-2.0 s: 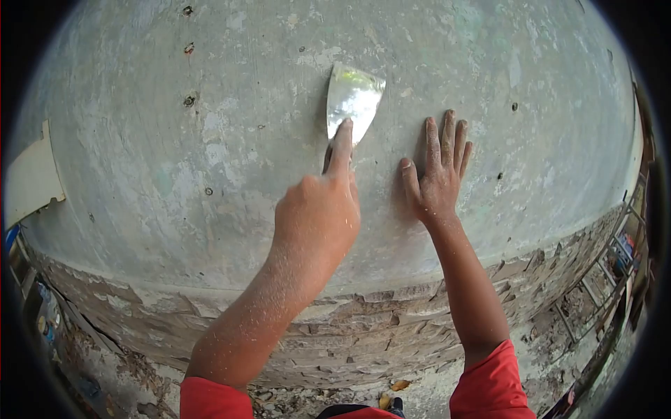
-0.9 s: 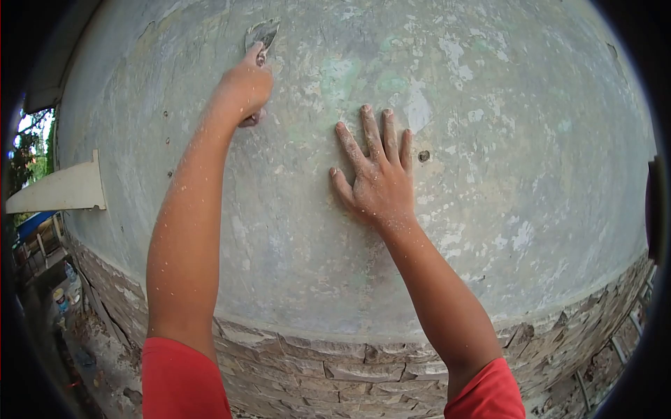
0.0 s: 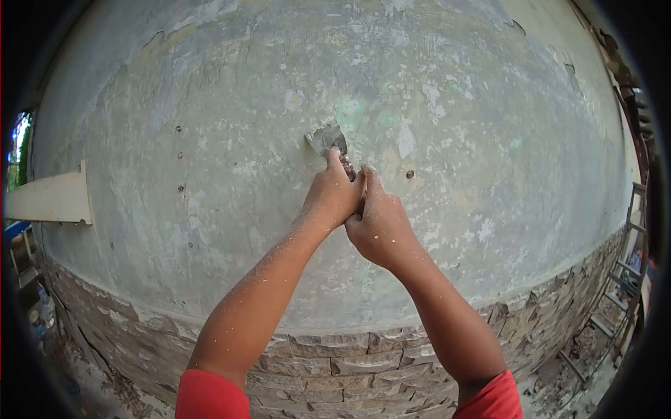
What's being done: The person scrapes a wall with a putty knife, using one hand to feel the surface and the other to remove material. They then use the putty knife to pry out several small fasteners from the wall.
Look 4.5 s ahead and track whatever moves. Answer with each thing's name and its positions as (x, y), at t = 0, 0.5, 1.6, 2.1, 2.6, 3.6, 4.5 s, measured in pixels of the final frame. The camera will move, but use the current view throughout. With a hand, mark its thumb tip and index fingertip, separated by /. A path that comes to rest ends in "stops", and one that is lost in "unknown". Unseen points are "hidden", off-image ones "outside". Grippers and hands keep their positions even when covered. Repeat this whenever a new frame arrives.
metal putty knife with dark red handle: (337, 153) (373, 160) (470, 171) (536, 181) (566, 172) (588, 135) (596, 157)
left hand: (360, 169)/(333, 152) (307, 143)/(291, 105) (404, 168)/(392, 128) (479, 142)/(466, 111) (523, 118)/(512, 92) (569, 159)/(568, 137) (566, 153)/(569, 135)
right hand: (352, 213)/(363, 165) (376, 194)/(383, 165) (476, 200)/(478, 174) (539, 203)/(540, 184) (569, 186)/(570, 172) (590, 148)/(587, 140) (599, 166)/(599, 159)

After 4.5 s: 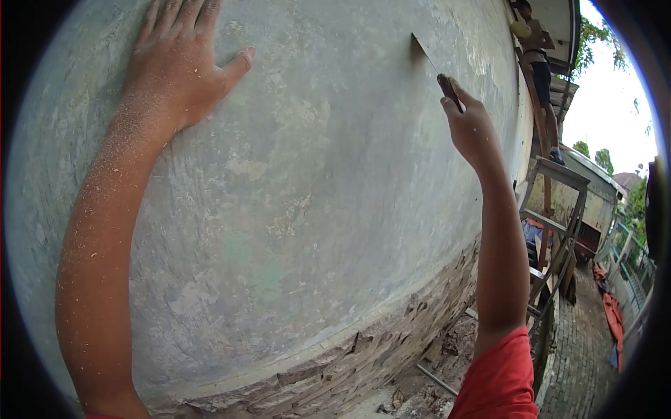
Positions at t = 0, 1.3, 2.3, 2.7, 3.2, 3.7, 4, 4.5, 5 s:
metal putty knife with dark red handle: (438, 75) (480, 160) (363, 243) (119, 358) hidden hidden hidden hidden hidden
left hand: (231, 53)/outside (406, 175)/(420, 137) (357, 339)/(326, 322) (143, 385)/(151, 388) unknown
right hand: (449, 102)/(453, 84) (481, 183)/(481, 164) (374, 284)/(384, 253) outside/(170, 397) (54, 316)/(35, 273) unknown

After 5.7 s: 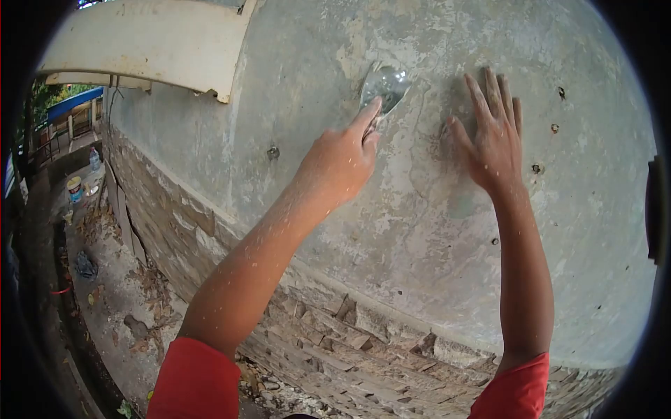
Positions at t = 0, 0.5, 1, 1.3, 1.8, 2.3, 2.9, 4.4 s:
metal putty knife with dark red handle: (379, 105) (293, 44) (269, 62) (282, 156) (349, 179) (379, 324) (378, 375) (442, 350)
left hand: (368, 148)/(367, 110) (290, 76)/(289, 55) (261, 93)/(266, 70) (272, 179)/(278, 146) (344, 212)/(343, 172) (373, 353)/(359, 318) (378, 343)/(372, 334) (348, 275)/(355, 243)
right hand: (457, 120)/(467, 79) (406, 70)/(425, 37) (404, 76)/(419, 39) (403, 94)/(424, 57) (383, 233)/(410, 200) (346, 379)/(363, 351) (358, 410)/(366, 408) (415, 378)/(443, 363)

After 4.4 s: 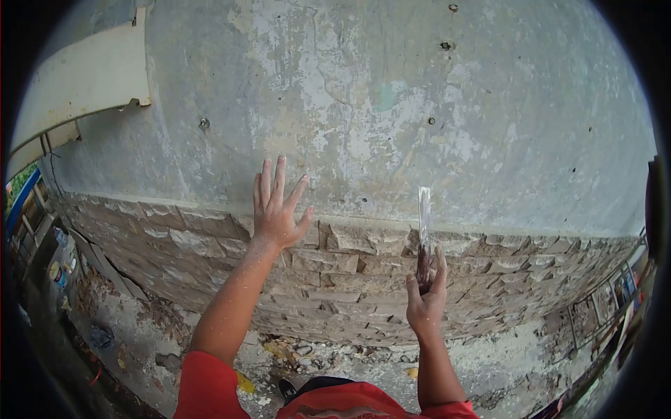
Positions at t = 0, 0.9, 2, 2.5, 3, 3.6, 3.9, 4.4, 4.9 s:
metal putty knife with dark red handle: (425, 239) (292, 23) outside outside outside hidden outside outside outside
left hand: (308, 201)/(302, 169) (241, 49)/(195, 25) (212, 33)/(182, 7) (209, 34)/(178, 9) (206, 37)/(176, 11) (225, 32)/(191, 5) (336, 8)/outside outside outside
right hand: (412, 275)/(431, 251) (295, 50)/(298, 18) outside outside outside outside outside outside (526, 21)/(525, 9)

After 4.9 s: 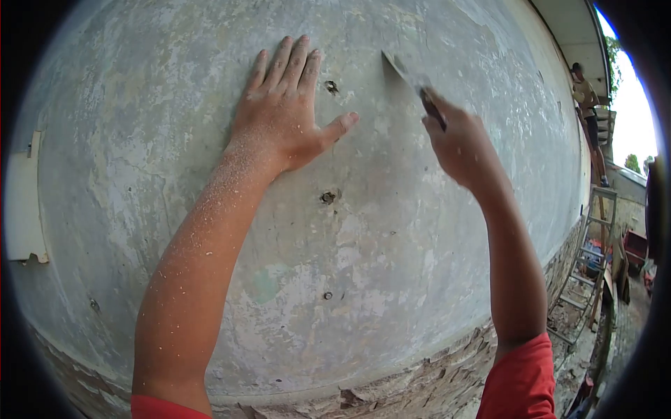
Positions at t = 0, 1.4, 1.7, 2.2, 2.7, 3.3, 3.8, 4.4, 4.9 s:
metal putty knife with dark red handle: (421, 89) (478, 145) (497, 216) (537, 226) (552, 207) (567, 193) (570, 191) (570, 178) (570, 189)
left hand: (344, 115)/(309, 46) (422, 191)/(408, 133) (452, 196)/(455, 151) (518, 174)/(521, 149) (517, 162)/(512, 131) (545, 197)/(556, 184) (551, 204)/(556, 191) (549, 194)/(550, 183) (556, 186)/(562, 175)
right hand: (433, 119)/(428, 100) (480, 181)/(477, 156) (499, 243)/(500, 217) (536, 244)/(537, 227) (553, 221)/(553, 210) (567, 204)/(565, 197) (570, 200)/(569, 194) (570, 186)/(569, 180) (570, 195)/(570, 189)

